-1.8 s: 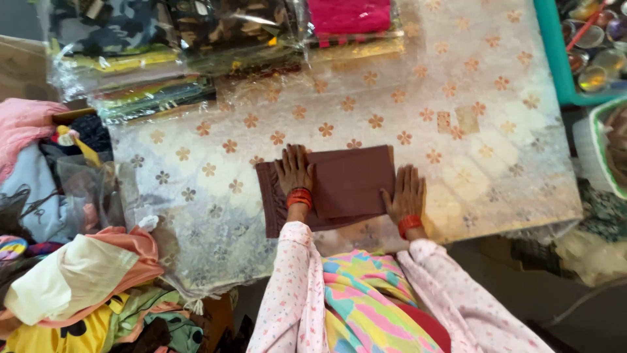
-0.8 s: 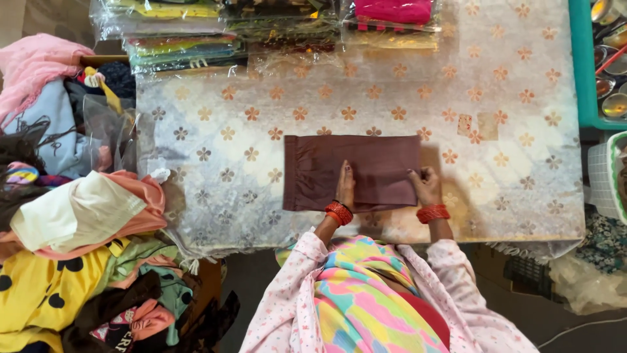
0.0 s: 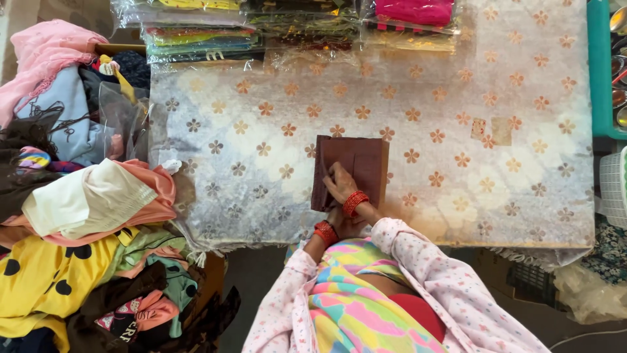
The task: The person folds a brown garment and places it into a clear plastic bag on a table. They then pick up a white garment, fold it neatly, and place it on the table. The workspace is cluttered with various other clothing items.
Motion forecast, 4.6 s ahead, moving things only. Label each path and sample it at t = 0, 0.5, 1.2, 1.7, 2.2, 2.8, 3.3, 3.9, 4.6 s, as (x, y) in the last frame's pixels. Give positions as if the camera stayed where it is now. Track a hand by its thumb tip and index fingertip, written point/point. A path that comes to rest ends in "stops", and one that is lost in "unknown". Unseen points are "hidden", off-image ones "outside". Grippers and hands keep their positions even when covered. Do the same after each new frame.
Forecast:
clear plastic bag: (124, 123) (124, 123) (124, 123) (124, 123) (124, 123) (124, 123) (127, 116) (208, 137) (304, 137)
left hand: (351, 198)/(362, 207) (348, 171)/(347, 153) (332, 150)/(330, 131) (333, 148)/(330, 128) (308, 199)/(303, 182) (184, 159)/(171, 145) (153, 139)/(158, 144) (299, 166)/(286, 152) (322, 175)/(328, 169)
right hand: (324, 176)/(331, 170) (361, 167)/(371, 144) (355, 168)/(365, 142) (346, 231)/(340, 209) (403, 211)/(416, 194) (407, 205)/(418, 195) (406, 212)/(417, 203) (400, 207)/(413, 194) (399, 204)/(416, 194)

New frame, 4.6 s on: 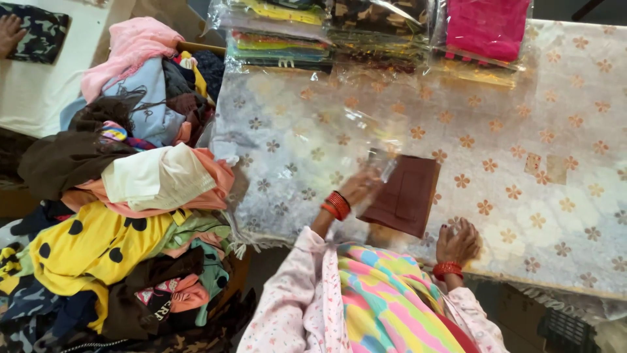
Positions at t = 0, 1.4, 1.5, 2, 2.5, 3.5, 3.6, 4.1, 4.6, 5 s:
brown garment: (400, 193) (400, 193) (400, 193) (400, 193) (400, 193) (400, 193) (400, 193) (435, 187) (479, 188) (482, 192)
clear plastic bag: (358, 147) (379, 182) (377, 168) (371, 143) (355, 182) (362, 178) (355, 177) stops
left hand: (369, 186)/(375, 180) (305, 185)/(302, 174) (301, 185)/(300, 170) (276, 161)/(274, 156) (338, 207)/(333, 182) (352, 191)/(348, 170) (371, 199)/(370, 179) (383, 230)/(390, 195) (423, 197)/(424, 175) (430, 193)/(425, 184)
right hand: (444, 224)/(463, 216) (422, 199)/(421, 193) (425, 191)/(427, 183) (426, 175)/(420, 176) (409, 208)/(403, 205) (417, 198)/(439, 186) (413, 204)/(436, 191) (452, 196)/(462, 184) (484, 213)/(513, 222) (479, 212)/(488, 213)

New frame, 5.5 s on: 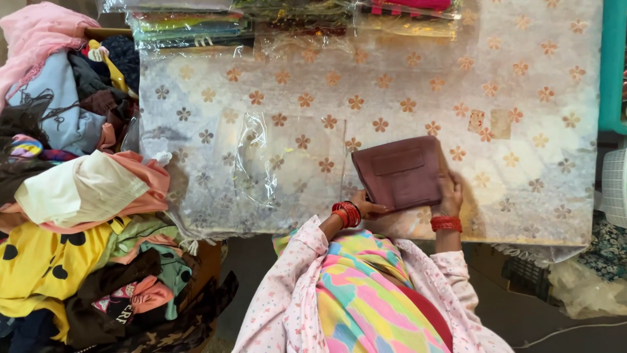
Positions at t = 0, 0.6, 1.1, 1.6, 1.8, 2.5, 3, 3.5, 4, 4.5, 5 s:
brown garment: (399, 175) (401, 172) (405, 168) (421, 167) (426, 168) stops
clear plastic bag: (284, 160) (284, 160) (284, 160) (290, 157) (294, 159) (283, 186) (299, 167) (306, 139) (298, 159) (306, 152) (306, 147)
left hand: (387, 209)/(384, 201) (389, 209)/(385, 202) (330, 176)/(322, 161) (337, 190)/(337, 169) (331, 178)/(333, 172) (322, 162)/(330, 166) (338, 132)/(345, 129) (258, 146)/(251, 138) (249, 157)/(254, 155) (244, 149)/(240, 141) (255, 111)/(256, 115)
right hand: (432, 179)/(446, 167) (405, 199)/(422, 185) (410, 199)/(418, 186) (443, 189)/(457, 177) (436, 184)/(446, 170) (331, 186)/(337, 168) (324, 185)/(326, 179) (351, 167)/(351, 165) (357, 167)/(353, 171) (365, 162)/(366, 157) (365, 124)/(365, 128)

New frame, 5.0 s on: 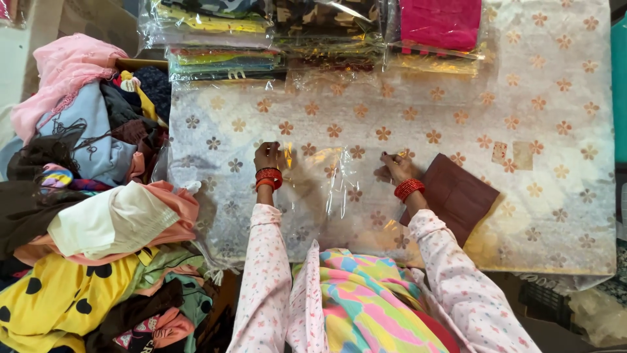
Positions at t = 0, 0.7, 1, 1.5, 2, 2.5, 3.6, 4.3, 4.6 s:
brown garment: (454, 199) (454, 199) (454, 199) (454, 199) (445, 201) (445, 200) (414, 212) (394, 197) (372, 193)
clear plastic bag: (333, 184) (333, 173) (333, 180) (326, 172) (326, 166) (329, 178) (343, 180) stops
left hand: (276, 142)/(276, 146) (264, 151)/(252, 141) (361, 200)/(348, 186) (356, 208)/(361, 179) (356, 206)/(361, 198) (357, 209)/(367, 187) (385, 223)/(399, 184) (395, 240)/(403, 203) (385, 234)/(402, 204)
right hand: (384, 155)/(384, 159) (398, 158)/(394, 153) (387, 187)/(366, 188) (455, 208)/(477, 204) (464, 215)/(471, 214) (462, 225)/(464, 209) (425, 230)/(421, 214) (414, 219)/(412, 208) (397, 214)/(394, 205)

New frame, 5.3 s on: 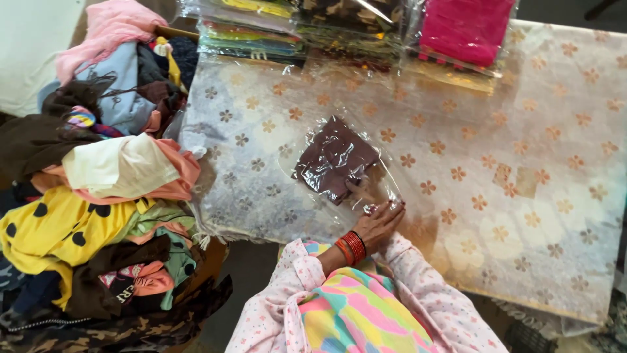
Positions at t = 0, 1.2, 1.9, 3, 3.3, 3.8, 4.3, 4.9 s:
brown garment: (335, 160) (330, 166) (369, 151) (381, 141) (377, 148) (365, 184) stops
clear plastic bag: (345, 167) (343, 182) (368, 173) (381, 143) (377, 153) (364, 189) stops
left hand: (376, 236)/(401, 209) (365, 231)/(367, 237) (322, 180)/(321, 178) (333, 139)/(332, 120) (321, 153)/(322, 149) (303, 187)/(308, 182) (359, 202)/(365, 181) (336, 180)/(328, 158)
right hand: (383, 202)/(380, 192) (448, 201)/(453, 193) (406, 197)/(408, 199) (431, 172)/(433, 159) (418, 190)/(425, 191) (387, 243)/(386, 241) (358, 204)/(371, 181) (377, 202)/(406, 188)

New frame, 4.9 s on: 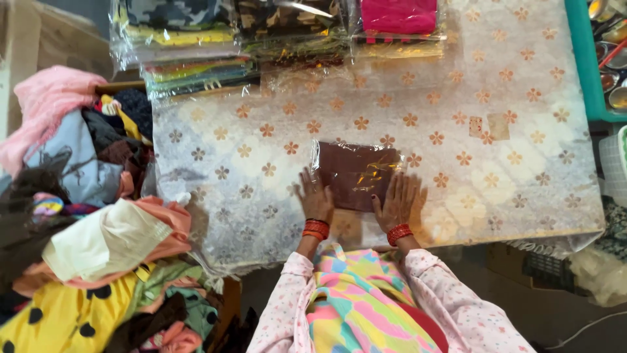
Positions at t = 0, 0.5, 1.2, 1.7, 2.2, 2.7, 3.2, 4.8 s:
brown garment: (357, 176) (357, 176) (348, 182) (344, 182) (386, 53) outside outside outside
clear plastic bag: (357, 179) (357, 179) (348, 186) (345, 184) (387, 53) outside outside outside
white garment: (106, 242) (106, 242) (106, 242) (106, 242) (106, 242) (106, 242) (106, 242) (88, 240)
left hand: (329, 187)/(313, 168) (349, 165)/(344, 146) (311, 198)/(300, 189) (311, 190)/(305, 186) (335, 70)/(335, 62) (349, 20)/outside (330, 157)/(319, 139) (151, 226)/(144, 247)
right hand: (374, 194)/(397, 173) (368, 167)/(378, 145) (378, 199)/(396, 182) (380, 192)/(384, 190) (432, 70)/(439, 56) outside (424, 114)/(438, 95) unknown

